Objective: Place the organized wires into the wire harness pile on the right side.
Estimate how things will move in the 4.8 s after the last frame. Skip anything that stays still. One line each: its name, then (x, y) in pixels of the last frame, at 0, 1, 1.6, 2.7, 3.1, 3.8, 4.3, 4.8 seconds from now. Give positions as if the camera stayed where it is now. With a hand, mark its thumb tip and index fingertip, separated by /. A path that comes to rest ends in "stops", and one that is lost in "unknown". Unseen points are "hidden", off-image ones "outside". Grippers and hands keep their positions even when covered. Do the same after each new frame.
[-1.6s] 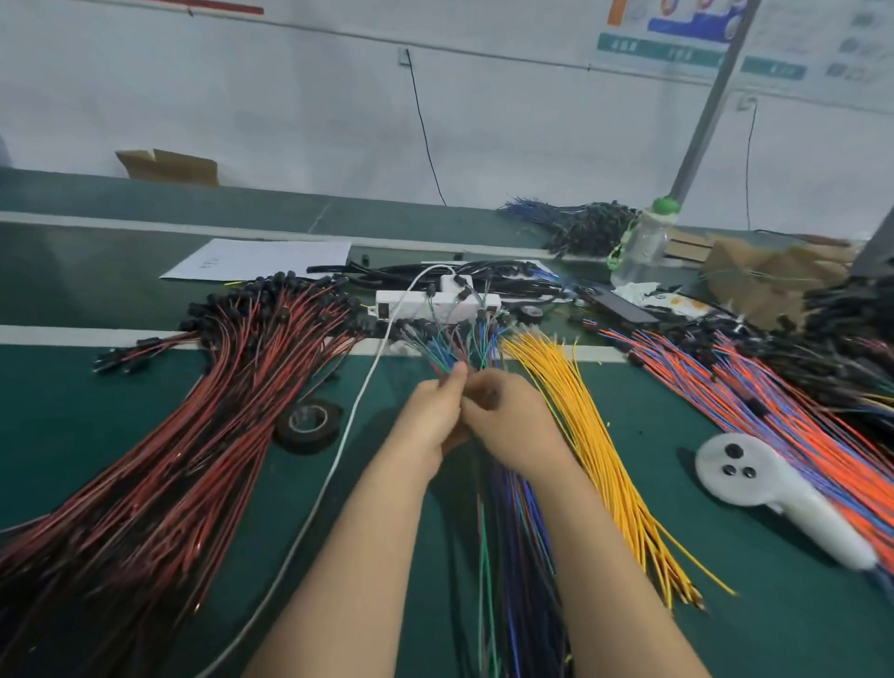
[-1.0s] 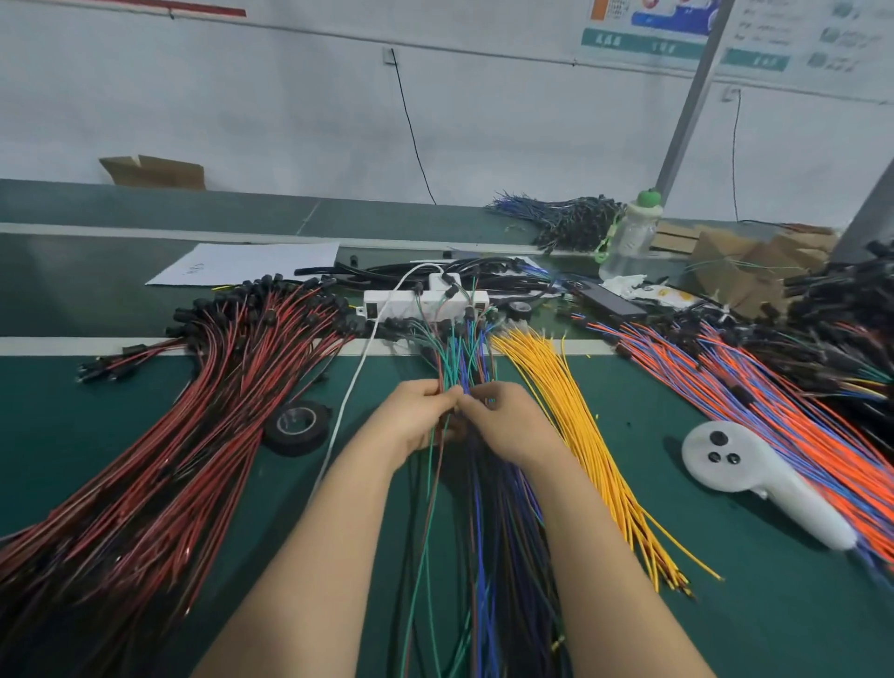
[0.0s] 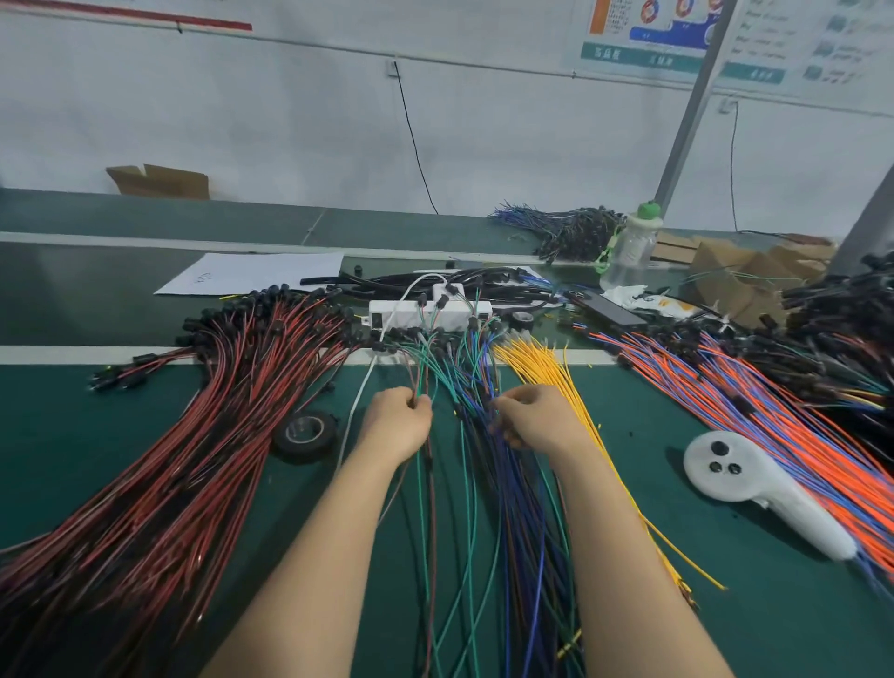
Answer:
bunch of multicolored wires: (436, 384) (398, 312) (353, 344) (513, 362) (624, 404) (489, 430) (480, 440) (474, 442)
left hand: (421, 390)/(424, 418) (366, 294)/(385, 314) (349, 291)/(360, 295) (512, 341)/(527, 357) (672, 452)/(672, 516) (484, 421)/(499, 441) (488, 423)/(503, 428) (479, 409)/(493, 427)
right hand: (496, 399)/(488, 412) (605, 301)/(591, 303) (566, 371)/(550, 381) (524, 322)/(502, 317) (571, 302)/(567, 279) (495, 392)/(505, 390) (503, 391)/(504, 395) (497, 391)/(499, 403)

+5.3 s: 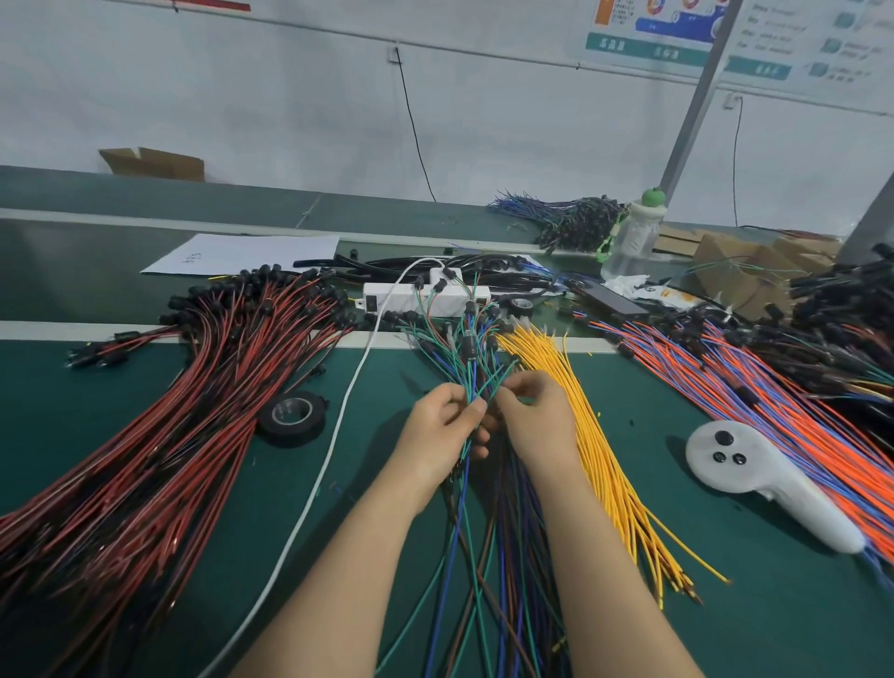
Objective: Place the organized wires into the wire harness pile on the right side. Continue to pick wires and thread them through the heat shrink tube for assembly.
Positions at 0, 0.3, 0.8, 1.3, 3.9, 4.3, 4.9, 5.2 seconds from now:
bunch of multicolored wires: (468, 426) (470, 427) (474, 428) (473, 428) hidden hidden (402, 446) (393, 462)
red and black wire with connector: hidden hidden hidden hidden hidden hidden (353, 99) (513, 145)
right hand: (501, 387)/(502, 383) (501, 372)/(503, 383) (495, 372)/(498, 377) (501, 376)/(505, 394) (235, 373)/(242, 374) (230, 365)/(237, 377) (384, 115)/(363, 114) (567, 172)/(564, 177)

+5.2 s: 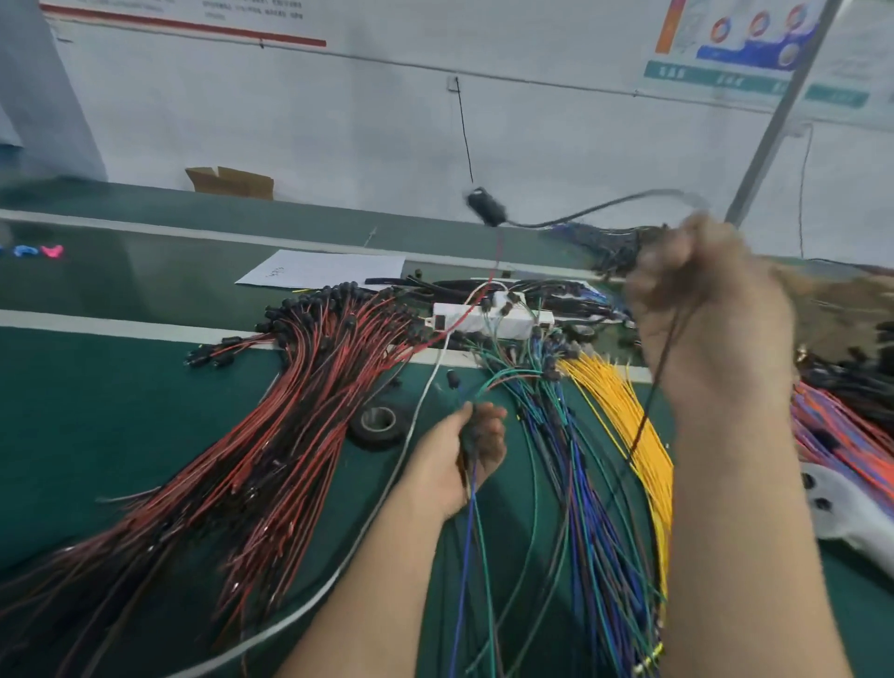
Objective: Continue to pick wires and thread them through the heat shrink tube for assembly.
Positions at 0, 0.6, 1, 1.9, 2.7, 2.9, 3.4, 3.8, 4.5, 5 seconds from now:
bunch of multicolored wires: (471, 475) (469, 474) (470, 474) (491, 482) (529, 481) (526, 483) (515, 481) (519, 385) (669, 430) (658, 431)
red and black wire with connector: (629, 199) (503, 394) (483, 383) (489, 396) (523, 494) (522, 503) (506, 515) (493, 425) hidden hidden
single yellow wire: hidden hidden hidden hidden (647, 421) (601, 399) (524, 456) (525, 413) (661, 344) (656, 352)
left hand: (475, 407)/(495, 410) (469, 405)/(484, 410) (470, 408)/(488, 411) (497, 426)/(515, 442) (529, 409)/(546, 413) (528, 407)/(546, 408) (498, 387)/(513, 390) (473, 279)/(483, 281) (667, 351)/(692, 358) (661, 360)/(684, 368)
right hand: (677, 223)/(679, 230) (541, 397)/(546, 416) (502, 374)/(496, 386) (484, 375)/(477, 375) (662, 410)/(661, 415) (598, 393)/(600, 401) (513, 462)/(540, 500) (566, 551)/(574, 607) (702, 420)/(714, 399) (710, 385)/(720, 374)

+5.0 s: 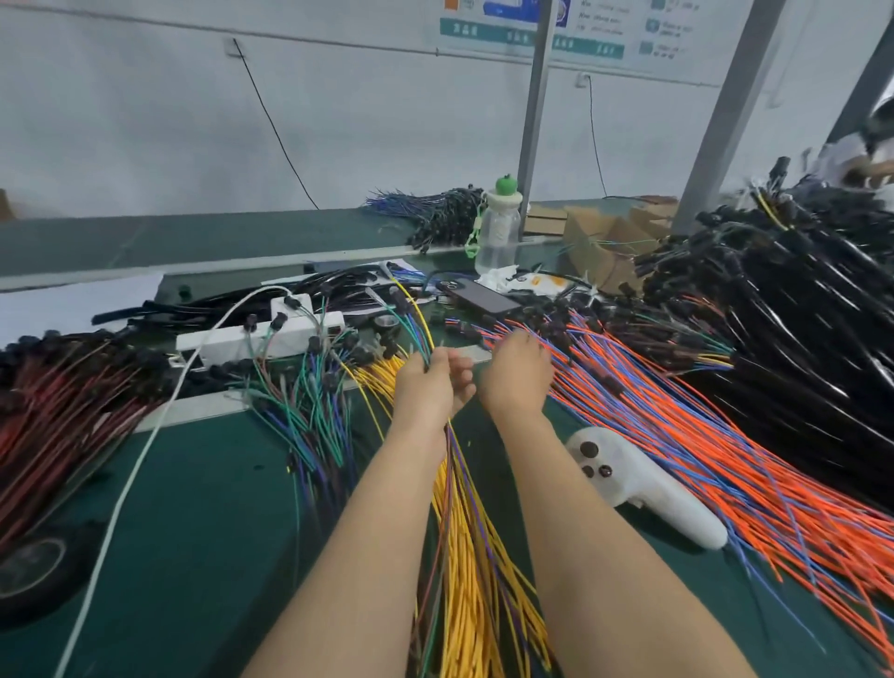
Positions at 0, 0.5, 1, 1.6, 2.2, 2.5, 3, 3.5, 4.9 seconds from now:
bunch of multicolored wires: (450, 433) (345, 353) (210, 478) (437, 384) (420, 390) (418, 368) (442, 277) (469, 289) (409, 422)
black heat shrink tube: hidden hidden hidden hidden hidden hidden (299, 267) (342, 247) (104, 514)
single yellow wire: (430, 343) (359, 393) (217, 572) hidden hidden hidden hidden hidden hidden
left hand: (439, 349)/(461, 355) (291, 233)/(311, 245) (186, 285)/(208, 336) (323, 437)/(330, 489) (227, 422)/(253, 425) (271, 391)/(268, 468) (301, 255)/(301, 254) (348, 242)/(345, 247) (307, 442)/(307, 427)
right hand: (503, 358)/(512, 343) (363, 264)/(341, 316) (147, 404)/(135, 445) (408, 314)/(388, 370) (404, 341)/(357, 382) (413, 314)/(371, 346) (439, 250)/(405, 257) (462, 269)/(440, 269) (319, 410)/(315, 447)

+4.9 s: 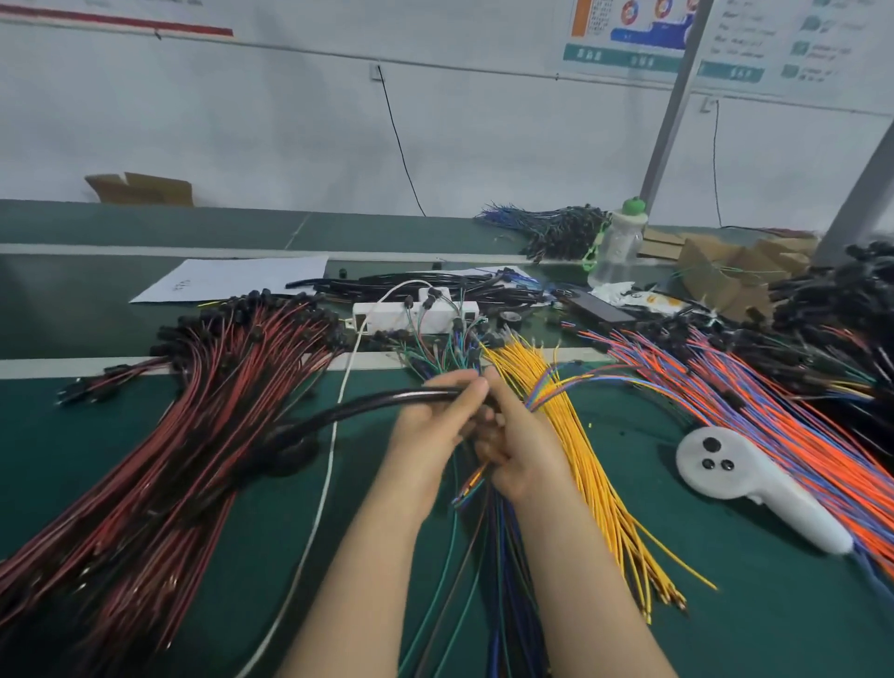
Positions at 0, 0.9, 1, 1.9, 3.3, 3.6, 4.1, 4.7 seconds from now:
bunch of multicolored wires: (559, 387) (624, 402) (624, 403) (636, 402) (642, 404) (631, 404) (589, 408) (589, 408)
black heat shrink tube: (349, 408) (330, 447) (331, 449) (330, 463) (333, 437) (382, 299) (406, 327) (399, 353)
left hand: (483, 387)/(484, 376) (487, 407)/(491, 410) (487, 409)/(491, 411) (492, 410)/(496, 417) (487, 405)/(491, 405) (502, 399)/(525, 412) (495, 392)/(539, 408) (503, 398)/(529, 411)
right hand: (485, 368)/(483, 394) (649, 370)/(632, 393) (649, 370)/(630, 393) (664, 358)/(630, 383) (670, 360)/(640, 383) (647, 360)/(621, 383) (590, 367)/(584, 387) (587, 367)/(578, 386)

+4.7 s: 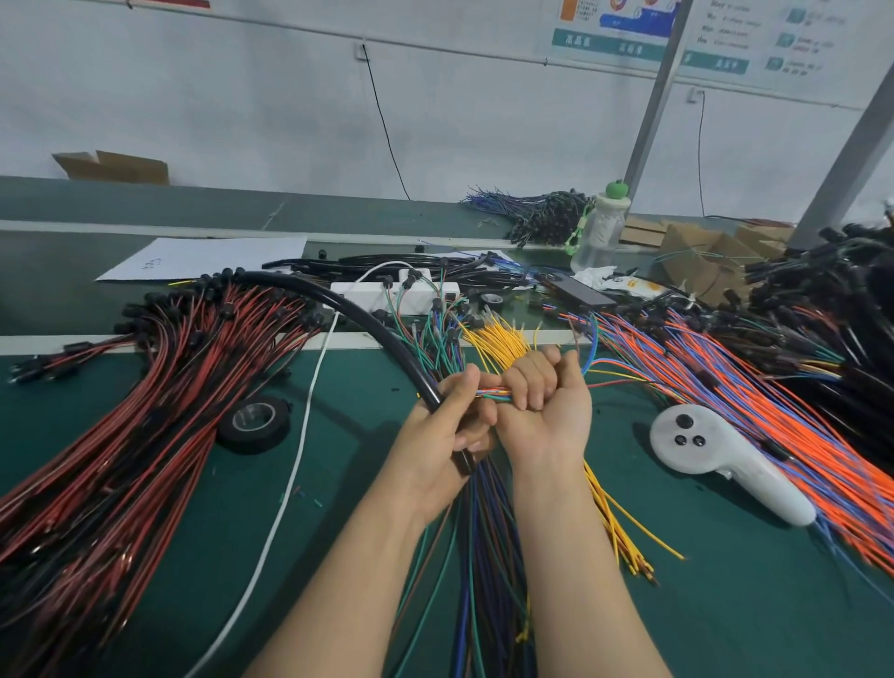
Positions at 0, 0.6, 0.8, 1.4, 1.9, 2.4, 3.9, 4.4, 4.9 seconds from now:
bunch of multicolored wires: (563, 382) (565, 381) (568, 381) (567, 379) (566, 382) (585, 386) (514, 344) (512, 362) (506, 365)
black heat shrink tube: (370, 324) (385, 259) (395, 288) (423, 277) (330, 345) (326, 359) (227, 382) (247, 401) (257, 407)
left hand: (477, 371)/(503, 384) (486, 385)/(498, 386) (487, 391)/(495, 395) (492, 398)/(492, 423) (405, 332)/(434, 354) (466, 368)/(466, 365) (373, 329)/(380, 332) (410, 351)/(412, 347) (415, 354)/(423, 350)
right hand: (563, 342)/(553, 360) (578, 338)/(556, 358) (584, 339)/(560, 359) (578, 333)/(551, 359) (580, 341)/(561, 365) (609, 357)/(587, 371) (558, 308)/(547, 334) (548, 336)/(533, 351) (538, 334)/(530, 342)

